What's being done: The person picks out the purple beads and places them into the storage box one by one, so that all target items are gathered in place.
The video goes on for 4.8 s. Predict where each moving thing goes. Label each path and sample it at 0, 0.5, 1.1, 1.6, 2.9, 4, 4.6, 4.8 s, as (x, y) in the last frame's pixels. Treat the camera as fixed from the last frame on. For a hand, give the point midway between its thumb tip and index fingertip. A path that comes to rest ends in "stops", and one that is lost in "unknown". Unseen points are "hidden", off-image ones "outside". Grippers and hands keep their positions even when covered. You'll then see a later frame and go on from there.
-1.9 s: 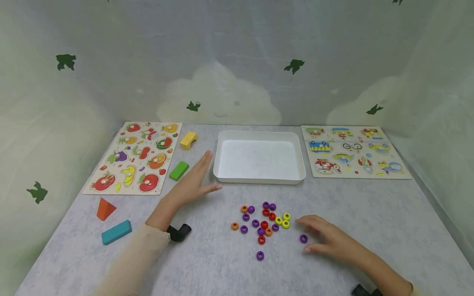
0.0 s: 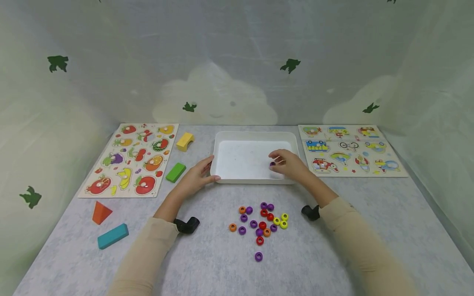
purple bead: (270, 207) (270, 207) (272, 186) (273, 167) (279, 169) stops
purple bead: (264, 206) (264, 206) (264, 206) (264, 206) (263, 206) (271, 166) stops
right hand: (262, 163) (262, 201) (264, 187) (266, 167) (254, 206) (263, 167) (246, 196) (241, 210)

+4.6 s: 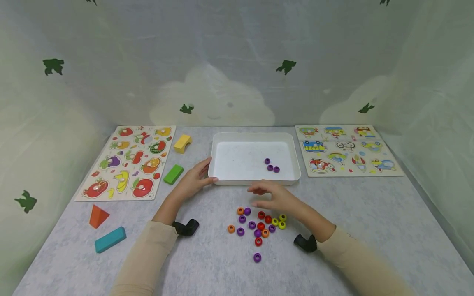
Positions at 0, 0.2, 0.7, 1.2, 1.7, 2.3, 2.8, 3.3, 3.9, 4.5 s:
purple bead: (247, 211) (247, 211) (251, 193) (264, 163) (264, 168) (275, 179) stops
purple bead: (272, 229) (272, 229) (272, 229) (272, 229) (272, 229) (272, 229) (272, 231) (272, 177) (266, 166) (266, 166)
right hand: (244, 197) (239, 211) (244, 194) (256, 164) (256, 163) (264, 218) (263, 230) (264, 179) (258, 167) (250, 180)

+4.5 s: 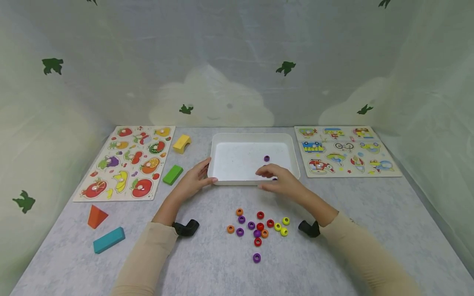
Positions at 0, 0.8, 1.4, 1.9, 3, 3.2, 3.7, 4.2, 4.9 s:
purple bead: (241, 220) (241, 220) (259, 169) stops
purple bead: (251, 225) (251, 225) (251, 225) (251, 225) (251, 225) (252, 226) (258, 176) (267, 166) (270, 169)
right hand: (250, 181) (232, 221) (251, 171) (252, 166) (243, 223) (242, 227) (250, 178) (259, 166) (259, 170)

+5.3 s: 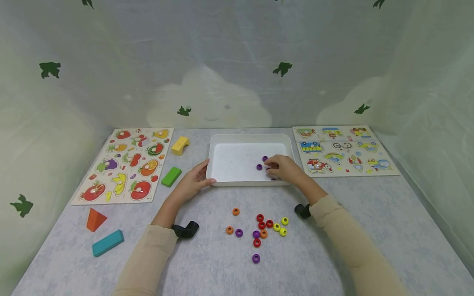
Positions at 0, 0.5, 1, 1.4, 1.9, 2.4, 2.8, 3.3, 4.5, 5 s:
purple bead: (256, 234) (256, 234) (256, 234) (255, 221) (264, 166) stops
purple bead: (239, 233) (239, 233) (239, 233) (239, 233) (239, 233) (239, 233) (239, 233) (239, 233) (261, 169) (265, 169)
right hand: (258, 169) (250, 199) (246, 233) (246, 221) (257, 167) (256, 171) (248, 175) (232, 225) (253, 170) (256, 170)

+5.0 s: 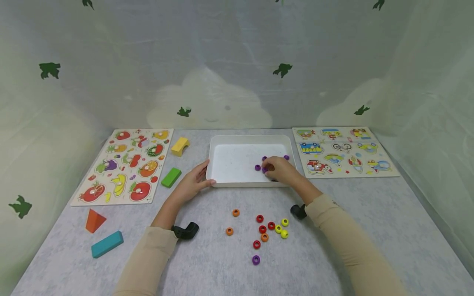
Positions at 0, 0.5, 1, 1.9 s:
purple bead: (256, 260) (256, 260) (256, 260) (260, 201)
right hand: (256, 171) (253, 186) (249, 252) (251, 209)

